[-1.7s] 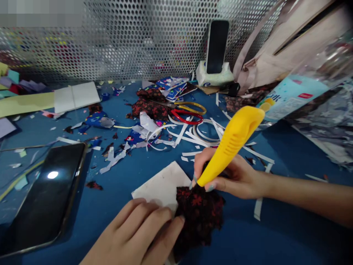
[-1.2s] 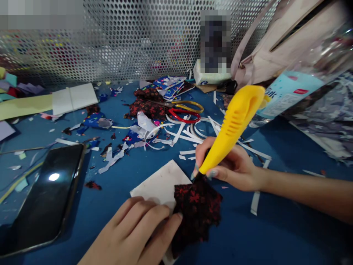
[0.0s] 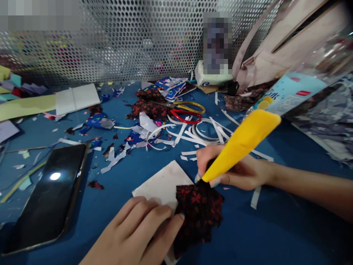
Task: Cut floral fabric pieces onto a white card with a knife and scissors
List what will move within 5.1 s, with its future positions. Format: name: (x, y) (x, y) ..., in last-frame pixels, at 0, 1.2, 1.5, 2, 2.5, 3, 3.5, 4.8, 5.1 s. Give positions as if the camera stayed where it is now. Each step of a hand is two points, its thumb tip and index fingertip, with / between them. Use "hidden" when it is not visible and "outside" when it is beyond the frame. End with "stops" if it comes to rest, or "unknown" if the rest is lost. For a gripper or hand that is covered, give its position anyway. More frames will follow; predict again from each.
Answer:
yellow utility knife: (238, 147) (239, 140) (230, 149) (230, 145) (226, 157) (224, 153) (208, 168) (239, 141) (227, 146)
left hand: (173, 246)/(181, 218) (180, 263)/(182, 218) outside/(182, 220) outside/(181, 218) outside/(182, 220) (181, 264)/(184, 222) outside/(184, 221) (179, 259)/(183, 225) (181, 262)/(179, 225)
right hand: (209, 185)/(204, 180) (209, 187)/(202, 177) (202, 193)/(197, 183) (201, 191)/(196, 181) (193, 199)/(190, 189) (197, 193)/(193, 186) (183, 207)/(184, 199) (217, 183)/(208, 173) (209, 185)/(203, 176)

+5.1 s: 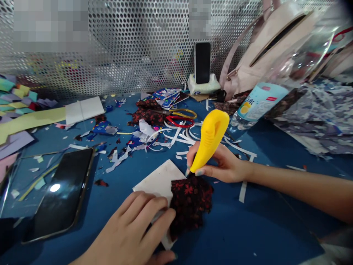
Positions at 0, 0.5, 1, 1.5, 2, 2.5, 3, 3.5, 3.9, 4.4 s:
yellow utility knife: (208, 142) (200, 141) (249, 111) (260, 114) (214, 139) (227, 146) (216, 134) (219, 197) (216, 194) (212, 187)
white card: (163, 190) (163, 190) (155, 208) (161, 213) (166, 194) (171, 204) (170, 201) (167, 192) stops
dark red floral fabric piece: (191, 202) (191, 202) (184, 209) (188, 205) (184, 183) (178, 179) (180, 180) (180, 176) stops
left hand: (176, 243)/(174, 213) (176, 256)/(173, 215) (167, 257)/(172, 252) (173, 264)/(179, 250) (185, 238)/(185, 228) (176, 238)/(187, 227) (176, 230)/(189, 225) (160, 214)/(175, 216) (154, 215)/(174, 215) (157, 220)/(173, 218)
right hand: (196, 174)/(191, 168) (190, 172)/(187, 167) (216, 152)/(214, 144) (223, 152)/(222, 141) (190, 172)/(189, 168) (192, 183)/(192, 173) (198, 166)/(193, 163) (197, 179)/(204, 180) (195, 176)/(196, 179) (192, 173)/(192, 173)

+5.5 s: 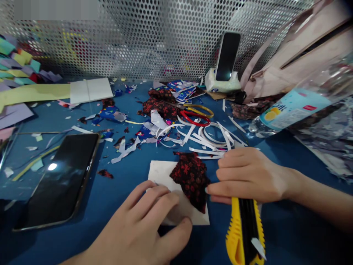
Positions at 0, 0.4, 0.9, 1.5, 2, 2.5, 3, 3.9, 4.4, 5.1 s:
yellow utility knife: (244, 213) (234, 210) (239, 207) (213, 166) (226, 153) (209, 171) (219, 176) (205, 208) (221, 155) (224, 158)
scissors with red and yellow handles: (188, 113) (188, 113) (188, 113) (188, 113) (188, 113) (188, 113) (188, 113) (188, 113) (188, 113) (209, 92)
white card: (178, 191) (178, 191) (178, 191) (178, 191) (178, 191) (178, 191) (178, 195) (171, 233) (171, 228) (167, 225)
dark red floral fabric piece: (190, 177) (190, 177) (190, 177) (185, 170) (188, 170) (183, 171) (187, 171) (189, 183) (196, 217) (200, 207)
left hand: (174, 228)/(188, 223) (173, 227)/(188, 221) (172, 229)/(188, 223) (170, 227)/(186, 220) (170, 227)/(187, 220) (168, 229)/(186, 222) (167, 227)/(183, 222) (189, 207)/(182, 207) (179, 230)/(185, 233) (183, 212)/(185, 217)
right hand: (215, 198)/(211, 190) (213, 190)/(208, 187) (213, 179)/(209, 180) (208, 163)/(200, 161) (210, 154)/(206, 153) (200, 173)/(187, 166) (203, 184)/(204, 179) (199, 217)/(199, 214) (223, 155)/(220, 147) (212, 99)/(215, 93)

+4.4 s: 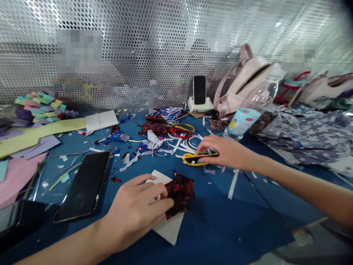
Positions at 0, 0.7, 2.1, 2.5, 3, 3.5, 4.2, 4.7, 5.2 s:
scissors with red and yellow handles: (176, 130) (187, 115) (214, 200) (215, 198) (207, 197) (207, 197) (201, 195) (202, 194) (196, 197)
left hand: (167, 201)/(173, 205) (171, 193)/(173, 198) (169, 190)/(171, 191) stops
right hand: (198, 156)/(198, 152) (190, 119)/(192, 115) (221, 217)/(225, 193) (225, 211)/(229, 195) (215, 213)/(216, 189) (216, 213)/(217, 189) (210, 209)/(212, 187) (212, 207)/(212, 187) (203, 211)/(205, 189)

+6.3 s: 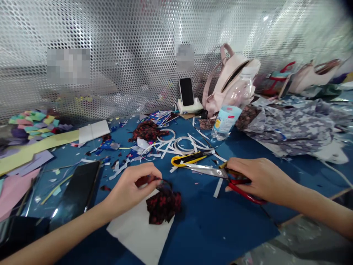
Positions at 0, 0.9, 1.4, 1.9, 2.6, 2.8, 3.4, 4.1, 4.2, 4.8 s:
scissors with red and yellow handles: (225, 174) (241, 125) (205, 179) (194, 187) (176, 169) (176, 168) (175, 173) (175, 176) (174, 180) (172, 179)
white card: (145, 225) (145, 228) (145, 228) (144, 235) (153, 243) (155, 245) (164, 247) (148, 246) (149, 250) (146, 251)
dark red floral fabric piece: (163, 205) (166, 206) (166, 206) (162, 212) (166, 204) (168, 204) (173, 204) (164, 211) (163, 216) (161, 215)
small floral fabric offcut: (164, 186) (188, 128) hidden hidden hidden hidden hidden hidden hidden hidden
left hand: (158, 178)/(159, 183) (190, 124)/(189, 119) (154, 178)/(158, 172) (137, 218)/(138, 199) (139, 230)/(158, 192) (141, 231)/(156, 176) (145, 227)/(157, 185) (135, 218)/(148, 185) (132, 222)/(147, 183) (166, 194)/(163, 194)
right hand: (225, 184)/(233, 177) (227, 133)/(226, 142) (199, 198)/(207, 190) (181, 207)/(190, 195) (169, 197)/(178, 179) (171, 193)/(177, 177) (174, 193)/(180, 182) (168, 200)/(175, 185) (166, 201)/(174, 187) (168, 194)/(178, 187)

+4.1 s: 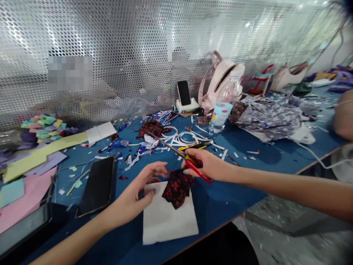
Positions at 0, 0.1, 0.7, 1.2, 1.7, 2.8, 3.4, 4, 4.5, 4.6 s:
scissors with red and yellow handles: (185, 158) (185, 160) (183, 160) (225, 169) (206, 177) (198, 176) (196, 176) (192, 176) (198, 168) (202, 167)
dark red floral fabric piece: (178, 188) (178, 191) (176, 192) (176, 192) (176, 193) stops
small floral fabric offcut: hidden hidden hidden hidden hidden hidden hidden (179, 174) (187, 131) (188, 127)
left hand: (158, 190)/(165, 165) (157, 192)/(164, 163) (178, 174)/(175, 175) (179, 176)/(179, 173) (176, 176)/(180, 176) (180, 172)/(178, 172) (180, 171)/(178, 171) (179, 170)/(178, 170) (186, 132)/(183, 132) (191, 124)/(188, 123)
right hand: (182, 175)/(185, 166) (180, 176)/(185, 167) (182, 171)/(188, 166) (227, 186)/(228, 169) (210, 190)/(213, 174) (205, 196)/(202, 171) (202, 185)/(201, 169) (196, 185)/(196, 169) (204, 190)/(202, 164) (207, 188)/(206, 163)

